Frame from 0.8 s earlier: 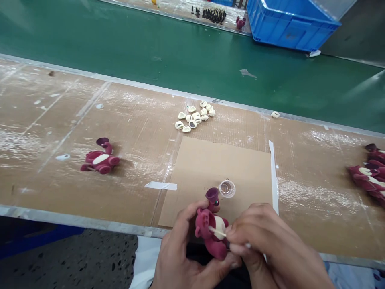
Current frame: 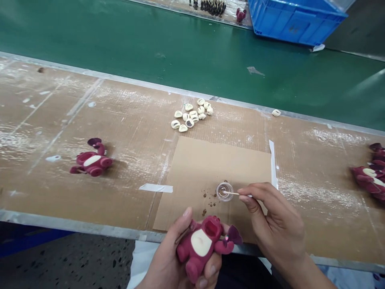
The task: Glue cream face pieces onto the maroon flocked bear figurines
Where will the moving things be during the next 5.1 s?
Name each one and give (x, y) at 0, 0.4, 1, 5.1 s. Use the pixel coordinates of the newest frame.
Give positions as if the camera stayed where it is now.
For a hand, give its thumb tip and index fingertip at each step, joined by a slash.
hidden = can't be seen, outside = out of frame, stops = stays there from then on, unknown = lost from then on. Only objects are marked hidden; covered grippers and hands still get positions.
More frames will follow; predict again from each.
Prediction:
maroon flocked bear figurine: (203, 244) (205, 239) (213, 258) hidden
cotton swab: (237, 194) (243, 205) (234, 230) (230, 186)
left hand: (197, 207)/(222, 256) (200, 205)/(225, 253) (204, 215)/(232, 267) outside/(191, 219)
right hand: (245, 195)/(239, 195) (251, 204)/(247, 207) (242, 227)/(239, 231) unknown

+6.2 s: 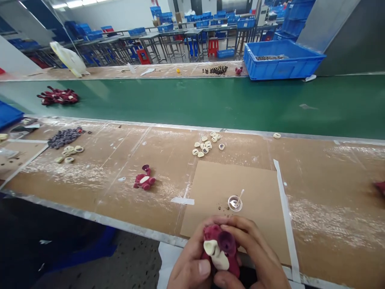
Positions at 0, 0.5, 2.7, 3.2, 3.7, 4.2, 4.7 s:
maroon flocked bear figurine: (221, 253) (229, 254) (377, 189) stops
maroon flocked bear figurine: (144, 181) (144, 181) hidden hidden (227, 245) (229, 240) (228, 242)
cotton swab: (239, 197) (239, 197) (239, 197) (238, 196) (244, 201) (248, 215) (244, 229)
cream face piece: (211, 247) (215, 245) (371, 180) stops
left hand: (208, 254)/(222, 222) (215, 249)/(229, 229) unknown
right hand: (220, 280)/(223, 228) (230, 274)/(231, 232) (272, 192)/(264, 180) (237, 194)/(234, 193) (250, 202)/(245, 199) (254, 215)/(247, 213) (253, 229)/(243, 228)

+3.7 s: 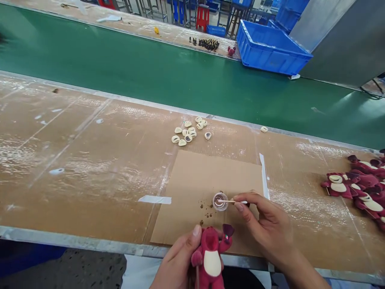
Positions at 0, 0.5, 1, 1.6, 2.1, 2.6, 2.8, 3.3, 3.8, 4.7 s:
maroon flocked bear figurine: (211, 258) (213, 251) (213, 258) (216, 269) (210, 268) (205, 266) (202, 259) (209, 249) (213, 252) (217, 253)
cotton swab: (232, 201) (237, 221) (232, 237) (236, 252) (264, 236) (231, 200) (231, 201) (234, 199) (237, 234) (233, 251)
left hand: (205, 225)/(214, 242) (212, 218)/(227, 247) (212, 226)/(216, 249) (210, 230)/(217, 246) unknown
right hand: (239, 204)/(234, 201) (244, 221)/(239, 221) (242, 237)/(234, 240) (250, 245)/(241, 260) (276, 235)/(273, 241) (236, 201)/(232, 202) (237, 201)/(231, 202) (240, 200)/(236, 200) (246, 235)/(243, 235) (237, 249)/(235, 253)

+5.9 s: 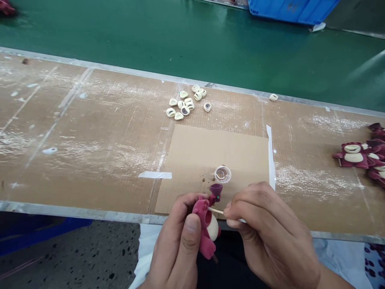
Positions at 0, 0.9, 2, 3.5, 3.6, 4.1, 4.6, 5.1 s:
maroon flocked bear figurine: (207, 226) (199, 213) (203, 216) (165, 217) (165, 214) (167, 210) (190, 230) (195, 241)
cotton swab: (225, 214) (235, 174) (226, 212) (230, 171) stops
cream face piece: (208, 107) (208, 107) (208, 107) (214, 115) (217, 118) (228, 119) (195, 208) (199, 218)
left hand: (197, 207)/(209, 200) (186, 197)/(195, 193) (192, 201)/(206, 194) (143, 195)/(149, 238) (143, 193)/(150, 232) (148, 186)/(163, 187) (171, 196)/(195, 207) (179, 208)/(203, 207)
right hand: (238, 215)/(227, 224) (238, 174)/(236, 176) (233, 210)/(226, 217) (211, 117)/(211, 117) (215, 118)/(216, 119) (226, 117)/(229, 118) (202, 209)/(197, 209) (210, 216)/(201, 225)

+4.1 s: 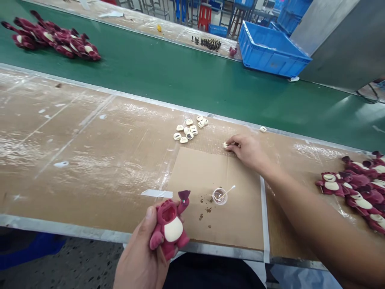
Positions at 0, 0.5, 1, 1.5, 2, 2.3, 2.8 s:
maroon flocked bear figurine: (171, 229) (193, 247) (197, 257) (201, 262) (201, 272) (199, 277) (200, 278)
cream face piece: (226, 145) (190, 232) (191, 245) (202, 248) (201, 254) (198, 261) (201, 275)
left hand: (157, 204)/(168, 206) (180, 213)/(197, 225) (187, 224)/(204, 226) (195, 232)/(209, 235) (200, 238)/(211, 245) (191, 243)/(209, 243) (188, 244)/(207, 238)
right hand: (224, 144)/(227, 144) (205, 225)/(201, 226) (211, 233)/(204, 241) (223, 240)/(216, 263) (222, 251)/(210, 241) (222, 266)/(206, 252) (221, 264)/(210, 265)

